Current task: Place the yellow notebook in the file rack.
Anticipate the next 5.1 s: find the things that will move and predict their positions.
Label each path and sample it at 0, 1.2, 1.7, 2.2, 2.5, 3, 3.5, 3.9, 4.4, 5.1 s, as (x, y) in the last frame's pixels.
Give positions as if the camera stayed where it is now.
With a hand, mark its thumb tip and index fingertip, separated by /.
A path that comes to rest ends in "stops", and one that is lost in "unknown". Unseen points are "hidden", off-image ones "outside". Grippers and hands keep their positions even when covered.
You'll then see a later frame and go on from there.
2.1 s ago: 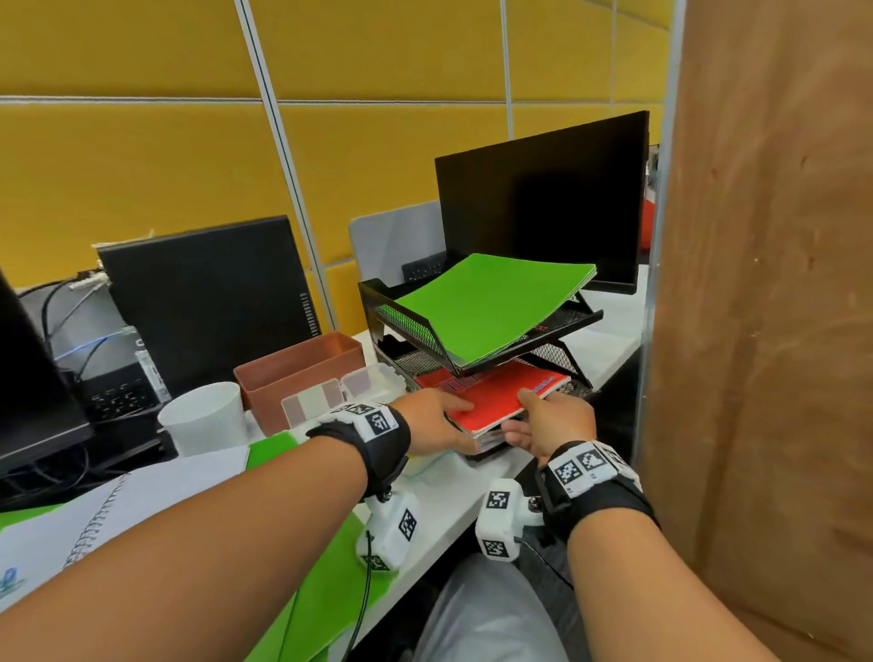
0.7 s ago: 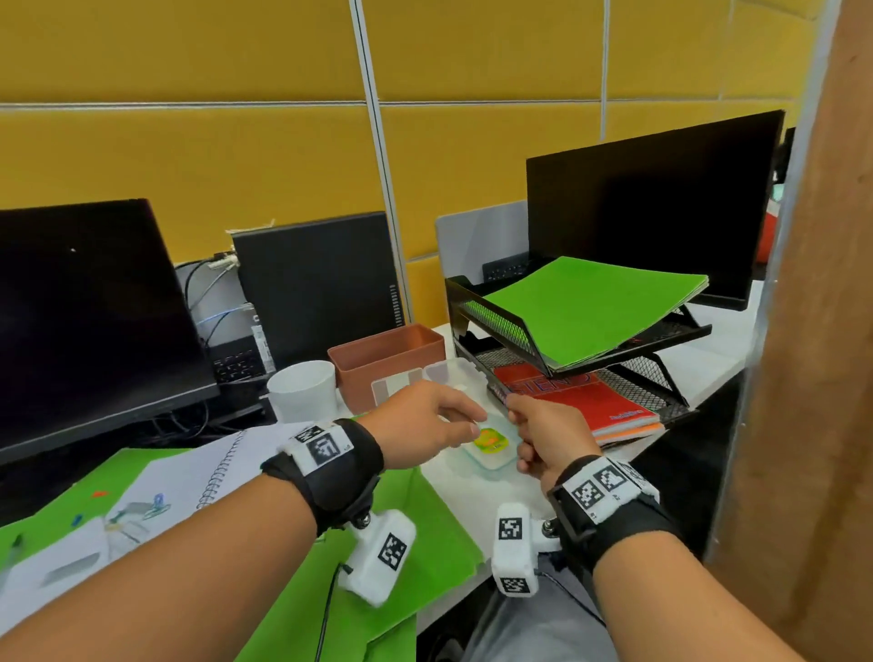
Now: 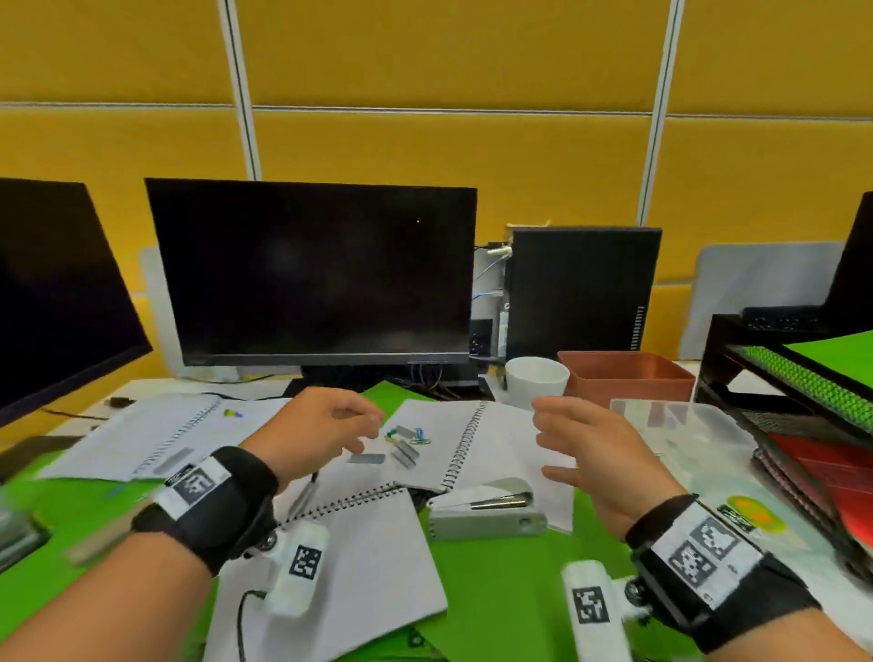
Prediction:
white stapler: (484, 510) (459, 516) (453, 456) (563, 355) (594, 305) (603, 357) (613, 375) stops
left hand: (377, 415)/(385, 421) (428, 508)/(434, 490) (432, 437)/(447, 449) (529, 341)/(544, 340) (578, 300)/(570, 282) (569, 366)/(575, 359) (572, 373)/(579, 370) (497, 360)/(499, 367) (368, 441)/(359, 443) (368, 475)/(367, 468)
right hand: (534, 416)/(528, 405) (477, 523)/(458, 485) (456, 470)/(440, 419) (563, 379)/(570, 315) (597, 327)/(602, 289) (625, 363)/(635, 363) (611, 362)/(616, 367) (545, 336)/(549, 335) (405, 456)/(428, 440) (404, 469)/(418, 452)

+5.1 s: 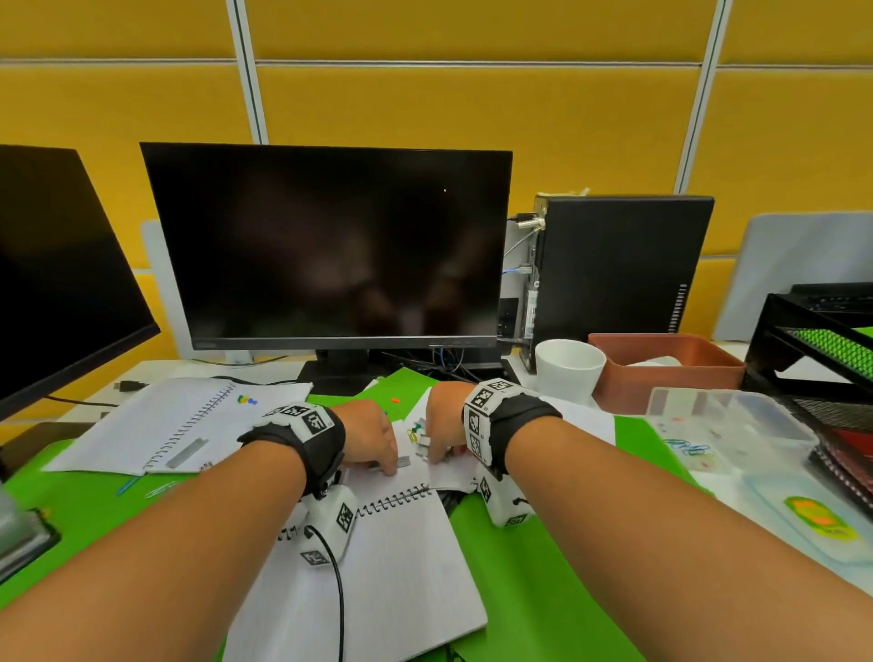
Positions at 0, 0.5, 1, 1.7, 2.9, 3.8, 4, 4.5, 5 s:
strip of staples: (398, 463) (393, 454) (452, 372) (553, 391) hidden hidden hidden hidden hidden
strip of staples: (423, 443) (417, 439) (466, 404) (572, 401) (586, 418) hidden hidden hidden hidden
left hand: (394, 470)/(392, 461) (392, 462)/(386, 456) (442, 382)/(441, 383) (556, 397)/(550, 388) (557, 336)/(551, 343) (436, 364)/(433, 370) (418, 379)/(416, 383) (426, 426)/(418, 419) (431, 441)/(430, 430)
right hand: (432, 463)/(446, 445) (433, 454)/(442, 440) (478, 412)/(482, 412) (571, 401)/(565, 394) (588, 413)/(586, 396) (580, 345)/(585, 344) (566, 338)/(574, 342) (433, 445)/(448, 422) (454, 430)/(456, 419)

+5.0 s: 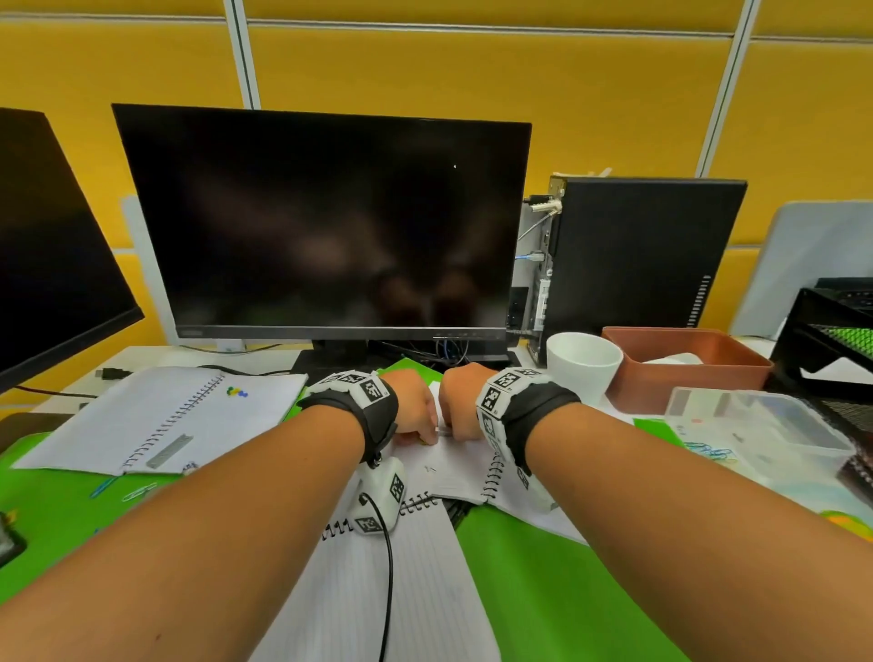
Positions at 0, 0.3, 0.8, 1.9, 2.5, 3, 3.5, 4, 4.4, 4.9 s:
strip of staples: (441, 427) (444, 429) (479, 359) hidden hidden hidden hidden hidden hidden hidden
blue paper clips: hidden hidden (520, 394) (728, 429) hidden hidden hidden hidden hidden hidden
left hand: (434, 442)/(433, 430) (429, 440)/(429, 431) (463, 362)/(462, 367) (723, 387)/(711, 390) (590, 374)/(583, 377) (401, 420)/(390, 422) (416, 443)/(420, 428) (415, 445)/(416, 437) (411, 443)/(411, 443) (409, 437)/(407, 446)
right hand: (459, 430)/(462, 418) (464, 435)/(462, 422) (535, 390)/(529, 394) (742, 431)/(724, 431) (603, 392)/(600, 390) (452, 424)/(450, 411) (429, 449)/(431, 435) (440, 455)/(449, 455) (435, 462)/(448, 455) (430, 462)/(442, 445)

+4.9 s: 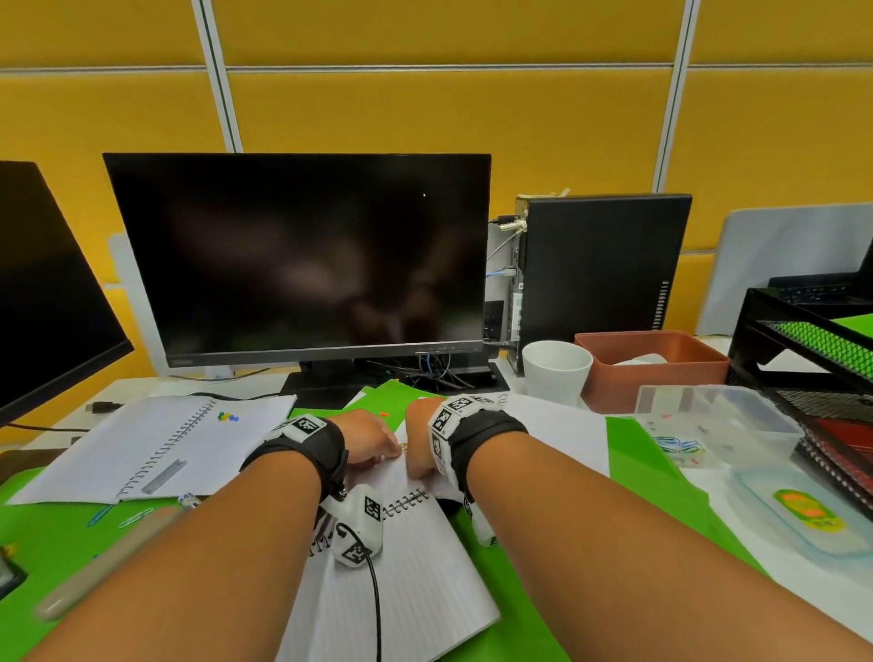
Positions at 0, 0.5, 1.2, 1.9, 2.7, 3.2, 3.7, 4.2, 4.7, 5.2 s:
yellow paper clip: (402, 446) (407, 444) (571, 360) hidden hidden hidden hidden hidden hidden hidden
left hand: (395, 448)/(394, 456) (400, 447)/(398, 453) (558, 365)/(562, 362) (707, 406)/(714, 403) (674, 411)/(683, 410) (632, 381)/(631, 388) (530, 359)/(530, 358) (379, 388)/(379, 397) (304, 433)/(298, 437) (322, 494)/(297, 494)
right hand: (416, 469)/(426, 452) (416, 462)/(429, 453) (624, 361)/(623, 356) (758, 395)/(758, 400) (740, 381)/(732, 381) (730, 365)/(729, 371) (696, 348)/(697, 356) (517, 414)/(516, 416) (386, 455)/(406, 455) (357, 463)/(322, 465)

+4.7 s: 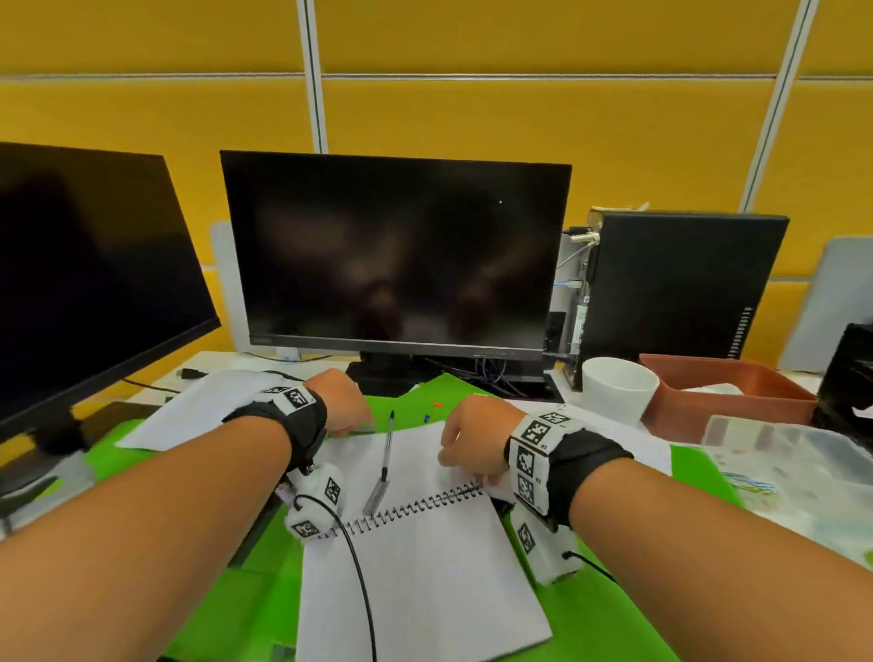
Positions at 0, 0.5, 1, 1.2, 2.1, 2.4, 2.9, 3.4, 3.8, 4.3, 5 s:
strip of staples: (374, 498) (374, 498) (382, 485) (411, 435) (563, 376) (609, 359) (610, 344) hidden hidden hidden hidden
strip of staples: hidden hidden hidden hidden hidden hidden hidden (364, 429) (364, 429) (362, 432) (505, 364)
slim pen: (387, 445) (387, 445) (463, 417) (491, 406) (618, 379) stops
left hand: (366, 419)/(360, 422) (379, 479)/(356, 475) (391, 465)/(379, 468) (417, 411)/(411, 419) (564, 359)/(564, 364) (602, 347)/(602, 353) (577, 341)/(581, 348) (452, 354)/(450, 361) (380, 392)/(380, 395) (372, 434)/(364, 430) (516, 356)/(510, 362)
right hand: (444, 450)/(461, 453) (414, 454)/(380, 452) (421, 448)/(414, 451) (467, 375)/(464, 379) (656, 339)/(660, 327) (613, 358)/(609, 352) (619, 353)/(620, 350) (593, 355)/(595, 354) (447, 396)/(447, 387) (443, 410)/(447, 406) (589, 384)/(586, 392)

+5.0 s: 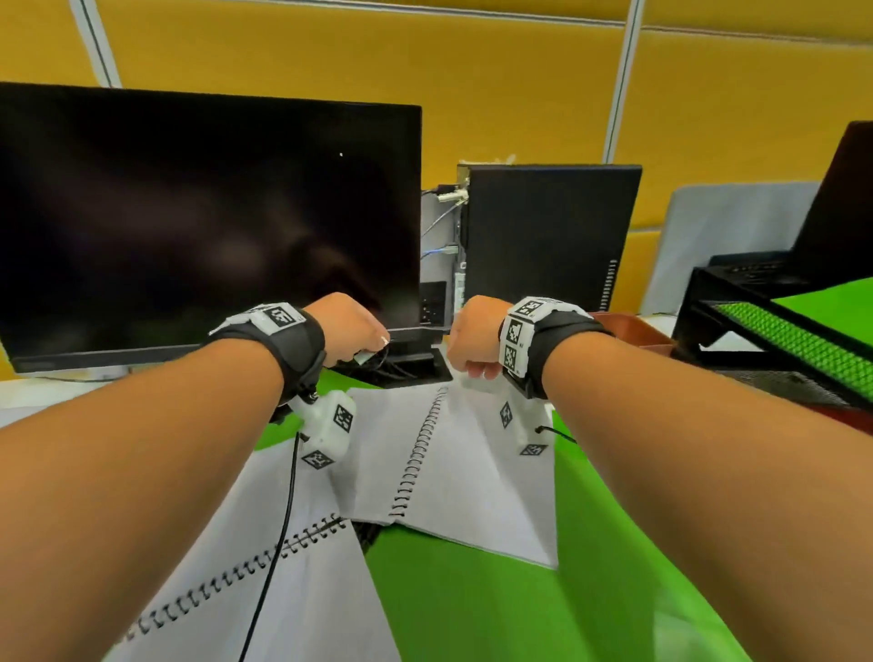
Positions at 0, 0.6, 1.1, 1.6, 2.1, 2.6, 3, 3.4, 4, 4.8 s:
yellow spiral notebook: (245, 571) (245, 571) (245, 571) (245, 571) (245, 571) (245, 571) (245, 571) (252, 569) (243, 555) (377, 430)
strip of staples: (368, 354) (543, 368) (595, 383) (617, 373) (546, 332) hidden hidden hidden hidden hidden
left hand: (383, 341)/(379, 348) (536, 355)/(549, 357) (591, 369)/(599, 373) (602, 368)/(609, 372) (531, 337)/(531, 340) (425, 335)/(423, 340) (278, 359)/(275, 367) (180, 463)/(174, 472) (168, 440)/(180, 441) (229, 446)/(255, 415)
right hand: (465, 362)/(464, 370) (657, 407)/(658, 407) (679, 381)/(693, 388) (621, 392)/(617, 393) (558, 339)/(556, 344) (495, 326)/(506, 333) (361, 410)/(379, 414) (307, 487)/(333, 470) (298, 477)/(298, 471) (464, 423)/(446, 374)

